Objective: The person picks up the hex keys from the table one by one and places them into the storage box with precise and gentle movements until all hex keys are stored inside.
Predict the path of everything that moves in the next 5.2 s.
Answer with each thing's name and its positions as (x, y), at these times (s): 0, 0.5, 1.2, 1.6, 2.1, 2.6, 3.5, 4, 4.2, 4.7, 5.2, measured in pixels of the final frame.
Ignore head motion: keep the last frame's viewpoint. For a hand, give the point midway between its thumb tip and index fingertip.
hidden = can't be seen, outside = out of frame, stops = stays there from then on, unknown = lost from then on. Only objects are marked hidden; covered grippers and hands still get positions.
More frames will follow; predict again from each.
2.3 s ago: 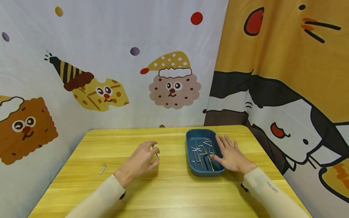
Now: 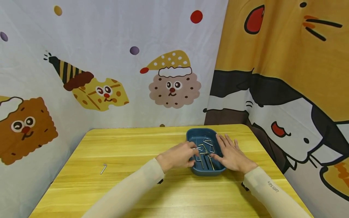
left hand: (197, 160) (195, 159) (170, 157) (155, 158) (137, 161) (117, 167) (103, 172) (106, 172) (107, 172) (107, 171) (111, 169)

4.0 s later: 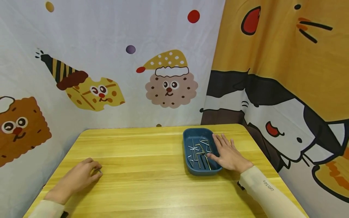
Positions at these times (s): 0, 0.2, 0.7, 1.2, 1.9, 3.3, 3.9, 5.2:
small silver hex key: (100, 171) (100, 171) (99, 169) (104, 168) (111, 163) (138, 153) (156, 149) (184, 142)
left hand: (102, 173) (103, 173) (103, 172) (107, 170) (114, 166) (141, 156) (158, 151) (189, 144)

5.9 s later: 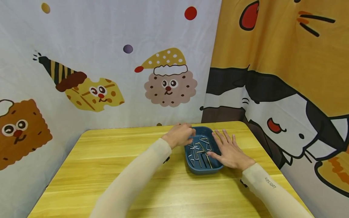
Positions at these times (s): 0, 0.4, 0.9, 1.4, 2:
left hand: (194, 140) (193, 137) (191, 137) (186, 137) (175, 140)

